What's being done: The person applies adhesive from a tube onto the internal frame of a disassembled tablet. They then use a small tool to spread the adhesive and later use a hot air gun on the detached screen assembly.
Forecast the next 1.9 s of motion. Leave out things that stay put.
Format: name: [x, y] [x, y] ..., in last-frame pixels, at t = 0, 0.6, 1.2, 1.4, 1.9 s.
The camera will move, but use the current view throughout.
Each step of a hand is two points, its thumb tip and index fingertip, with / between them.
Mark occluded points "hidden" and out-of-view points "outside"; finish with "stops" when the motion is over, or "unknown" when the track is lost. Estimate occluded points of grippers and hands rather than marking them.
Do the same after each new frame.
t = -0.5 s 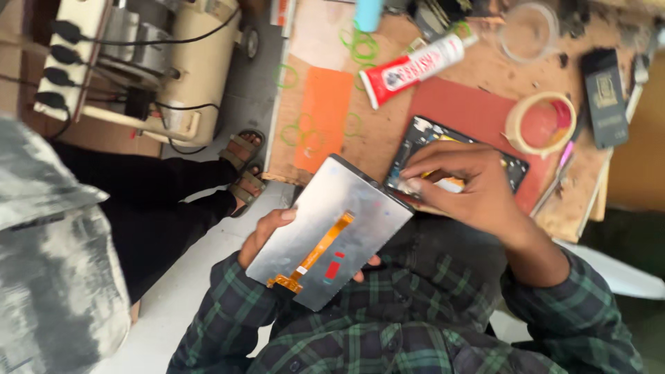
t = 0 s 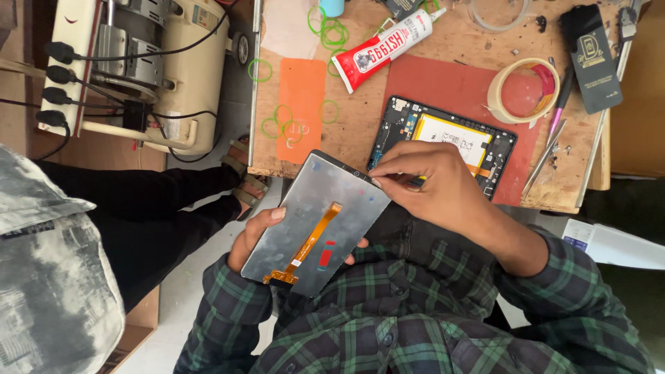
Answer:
left hand: [279, 208]/[345, 196] [280, 209]/[345, 202] [261, 207]/[338, 189] [259, 208]/[338, 187] [268, 217]/[338, 203]
right hand: [381, 181]/[375, 174] [378, 179]/[378, 170] [391, 147]/[391, 155] [369, 160]/[364, 149] [366, 172]/[361, 169]

